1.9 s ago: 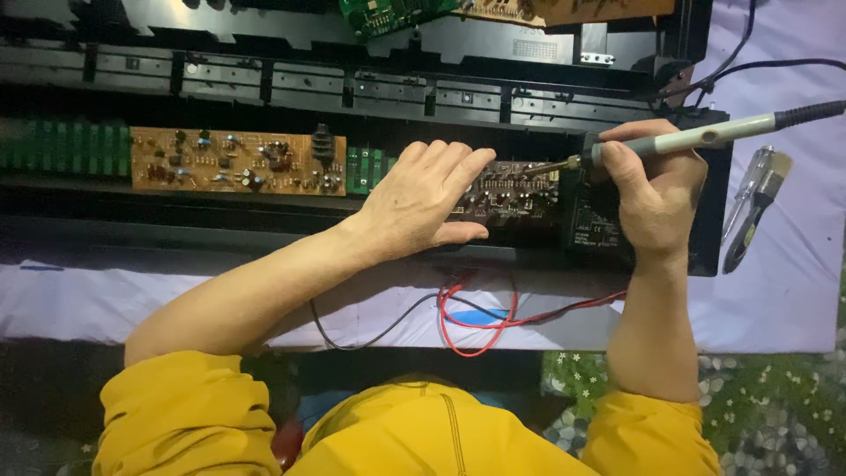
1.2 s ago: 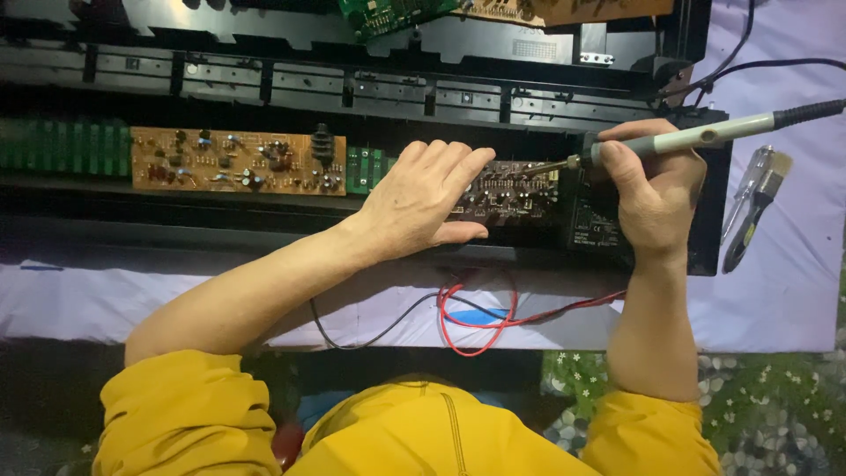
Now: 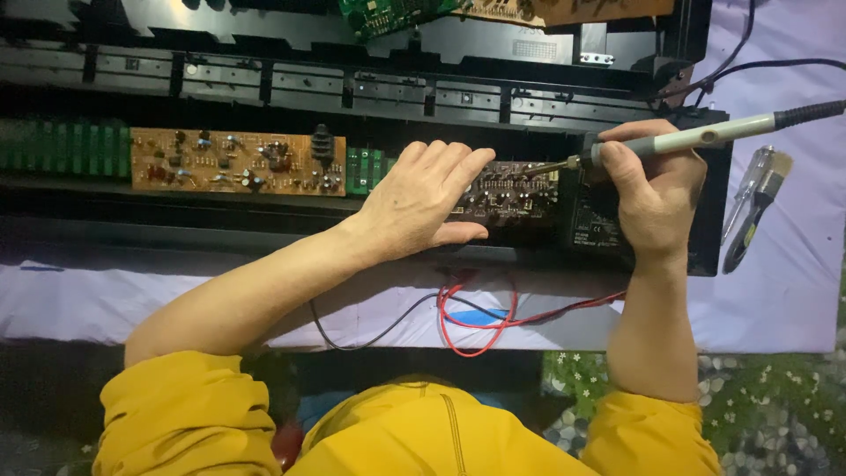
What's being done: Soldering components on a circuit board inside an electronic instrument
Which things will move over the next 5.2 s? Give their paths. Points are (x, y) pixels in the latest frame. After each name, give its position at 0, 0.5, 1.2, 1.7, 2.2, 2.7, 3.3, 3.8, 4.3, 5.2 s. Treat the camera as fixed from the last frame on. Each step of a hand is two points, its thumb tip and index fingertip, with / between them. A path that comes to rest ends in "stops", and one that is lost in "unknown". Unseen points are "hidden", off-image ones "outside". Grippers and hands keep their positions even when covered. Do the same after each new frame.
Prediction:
grey and white soldering iron: (685, 139) (685, 140) (690, 140) (682, 141) (674, 143) (680, 138) (692, 138) (697, 135) (705, 138) (707, 137)
right hand: (609, 145)/(606, 139) (610, 144)/(606, 139) (625, 138)/(609, 141) (615, 146)/(601, 145) (605, 151)/(598, 149) (614, 140)/(604, 143) (617, 131)/(610, 135) (630, 133)/(620, 139) (640, 134)/(628, 141) (643, 136)/(626, 144)

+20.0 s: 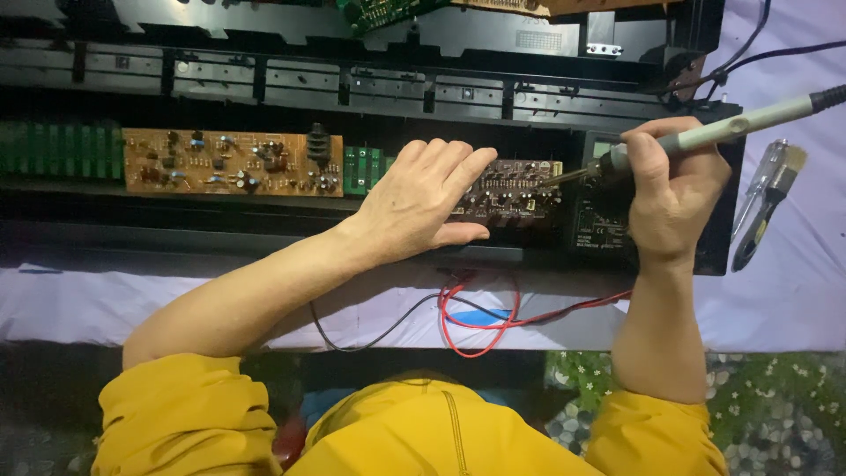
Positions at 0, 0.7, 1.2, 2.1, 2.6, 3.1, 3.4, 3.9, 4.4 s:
grey and white soldering iron: (716, 131) (716, 137) (684, 139) (680, 147) (677, 150) (686, 148) (688, 148) (677, 149) (677, 149)
right hand: (639, 134)/(630, 138) (643, 144)/(625, 147) (612, 151)/(604, 156) (604, 161)/(601, 153) (604, 165)/(600, 155) (611, 163)/(604, 153) (613, 161)/(605, 152) (601, 159)/(599, 151) (600, 158)/(597, 151)

